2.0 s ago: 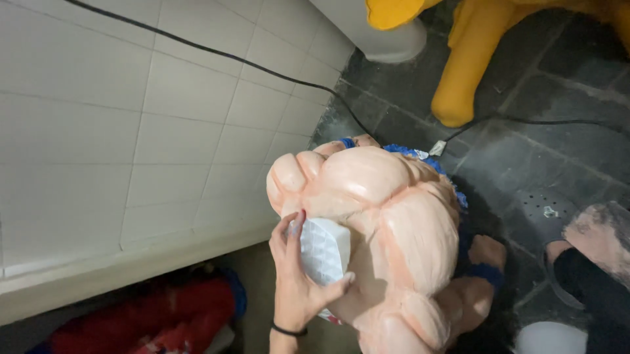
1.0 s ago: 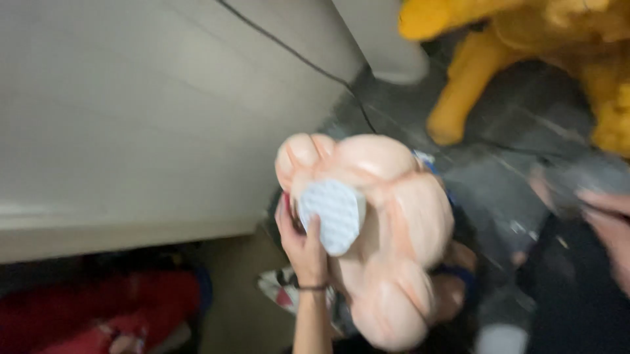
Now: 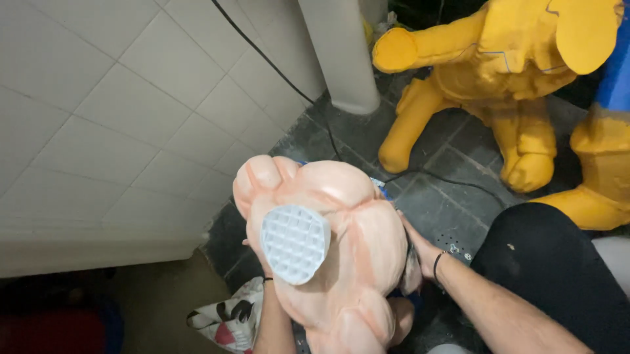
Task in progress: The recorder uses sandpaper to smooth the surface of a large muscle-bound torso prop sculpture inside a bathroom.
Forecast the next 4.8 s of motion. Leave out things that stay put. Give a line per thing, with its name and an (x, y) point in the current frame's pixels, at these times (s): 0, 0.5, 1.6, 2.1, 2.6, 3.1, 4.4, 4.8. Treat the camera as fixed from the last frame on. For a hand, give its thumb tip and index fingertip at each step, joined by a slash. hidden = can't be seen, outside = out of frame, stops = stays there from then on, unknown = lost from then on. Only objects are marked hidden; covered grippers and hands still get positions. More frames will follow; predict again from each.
muscular torso sculpture: (335, 241) (300, 276) outside outside outside outside outside outside
dark gray sandpaper sheet: (411, 273) (408, 318) outside outside hidden hidden hidden hidden
left hand: (246, 236)/(279, 213) (276, 157)/(269, 160) outside unknown
right hand: (400, 214)/(380, 235) (388, 251)/(363, 273) outside outside outside outside unknown

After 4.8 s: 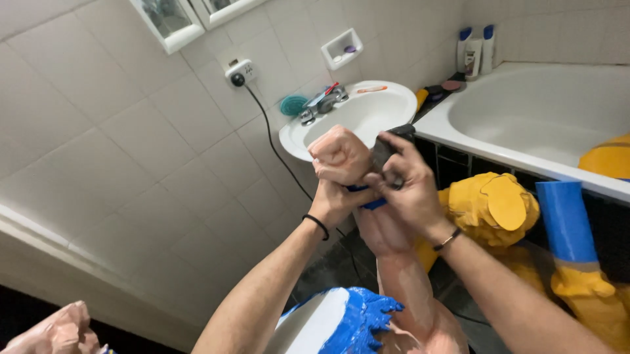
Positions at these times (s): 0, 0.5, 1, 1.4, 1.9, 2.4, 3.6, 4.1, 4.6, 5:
muscular torso sculpture: (359, 320) (357, 322) (354, 323) (356, 323) (355, 333) (352, 337) (364, 340) (366, 323) (389, 310) (401, 250)
dark gray sandpaper sheet: (392, 152) (385, 139) (373, 126) (382, 141) (381, 165) (395, 172) hidden hidden hidden hidden
left hand: (375, 194)/(367, 173) (379, 191)/(369, 163) (379, 194)/(366, 170) (380, 196)/(372, 169) (380, 194)/(371, 170) (381, 198)/(372, 174) (387, 198)/(378, 163) (379, 189)/(369, 156) (388, 205)/(377, 168) (384, 194)/(374, 161)
right hand: (364, 186)/(395, 185) (392, 158)/(392, 138) (376, 164)/(372, 88) (376, 160)/(370, 123) (375, 157)/(374, 153) (380, 162)/(381, 162) (378, 190)/(363, 173) (373, 206)/(359, 183) (381, 189)/(364, 168) (366, 177)/(348, 160)

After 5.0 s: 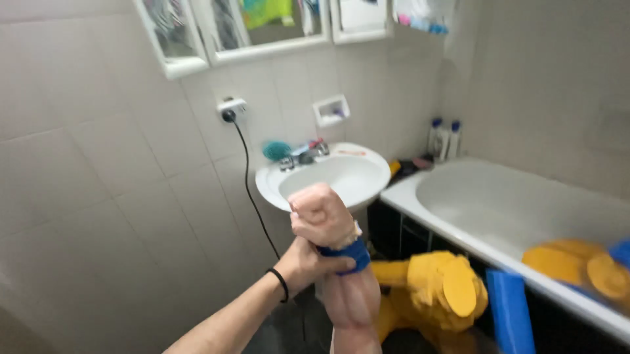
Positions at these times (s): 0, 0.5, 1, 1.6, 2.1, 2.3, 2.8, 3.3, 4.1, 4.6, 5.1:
muscular torso sculpture: (349, 310) (337, 305) (345, 300) (347, 339) (349, 344) outside outside outside stops
dark gray sandpaper sheet: hidden hidden (427, 304) (386, 227) (373, 217) (355, 225) (346, 240) (360, 219) (348, 240) (415, 205) (407, 204)
left hand: (343, 249)/(339, 214) (345, 258)/(340, 224) (349, 267)/(348, 229) (351, 266)/(345, 228) (356, 261)/(345, 228) (356, 263)/(351, 225) (354, 267)/(350, 224) (362, 268)/(358, 216) (361, 268)/(363, 224) (368, 277)/(362, 237) (367, 277)/(362, 229)
right hand: (329, 228)/(315, 208) (306, 259)/(310, 242) (295, 221)/(317, 217) (406, 190)/(389, 212) (379, 209)/(375, 182) (356, 229)/(360, 216) (357, 225)/(355, 222) (372, 216)/(368, 214) (367, 233)/(364, 221) (397, 205)/(390, 195) (380, 206)/(377, 203)

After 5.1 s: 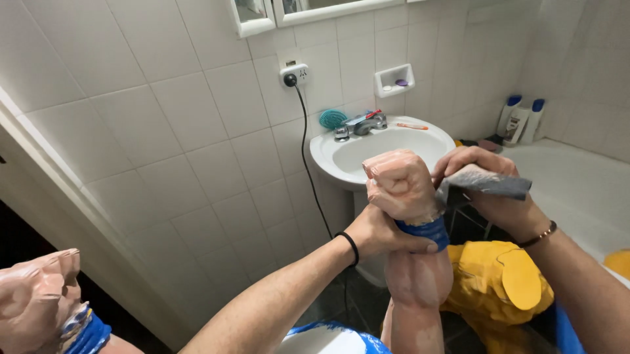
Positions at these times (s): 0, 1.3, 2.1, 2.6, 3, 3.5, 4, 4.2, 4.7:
muscular torso sculpture: (359, 342) (353, 344) (360, 348) (358, 353) (357, 348) outside outside outside (445, 320)
dark gray sandpaper sheet: (482, 184) (453, 228) (446, 240) (459, 233) (420, 272) (412, 271) (448, 272) (465, 217) (606, 256)
left hand: (429, 252)/(426, 206) (427, 241)/(426, 208) (421, 235)/(416, 219) (427, 246)/(419, 215) (425, 240)/(422, 205) (415, 232)/(415, 214) (421, 242)/(423, 209) (428, 247)/(428, 218) (451, 229)/(433, 211)
right hand: (451, 183)/(448, 181) (458, 203)/(454, 192) (456, 211)/(442, 205) (449, 216)/(444, 204) (441, 216)/(431, 212) (438, 215)/(424, 210) (451, 199)/(441, 202) (470, 197)/(464, 194) (556, 258)/(565, 255)

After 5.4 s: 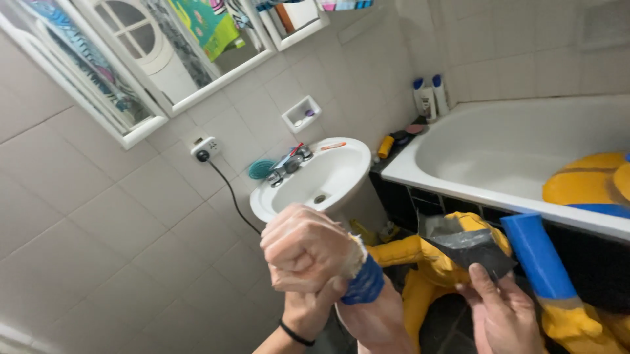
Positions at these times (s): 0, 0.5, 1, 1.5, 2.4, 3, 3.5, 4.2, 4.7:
muscular torso sculpture: (372, 320) (367, 339) outside outside outside outside outside outside outside
dark gray sandpaper sheet: (466, 246) (366, 222) (353, 215) (356, 201) (349, 221) (342, 220) (364, 227) (386, 202) (380, 203)
left hand: (338, 281)/(319, 238) (309, 254)/(321, 228) (295, 241)/(307, 216) (294, 228)/(314, 208) (292, 230)/(309, 195) (319, 224)/(341, 222) (327, 237)/(328, 195) (321, 245)/(322, 199) (312, 254)/(328, 211)
right hand: (477, 267)/(471, 255) (369, 248)/(363, 234) (351, 267)/(335, 258) (350, 253)/(335, 250) (338, 272)/(318, 266) (329, 274)/(309, 267) (346, 281)/(329, 273) (394, 274)/(360, 263) (406, 212)/(382, 210)

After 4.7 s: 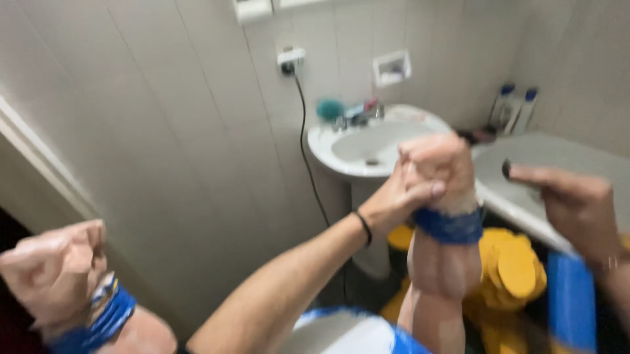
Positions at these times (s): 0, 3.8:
muscular torso sculpture: (379, 336) (287, 349)
left hand: (446, 188)/(450, 156) (182, 202)/(124, 189)

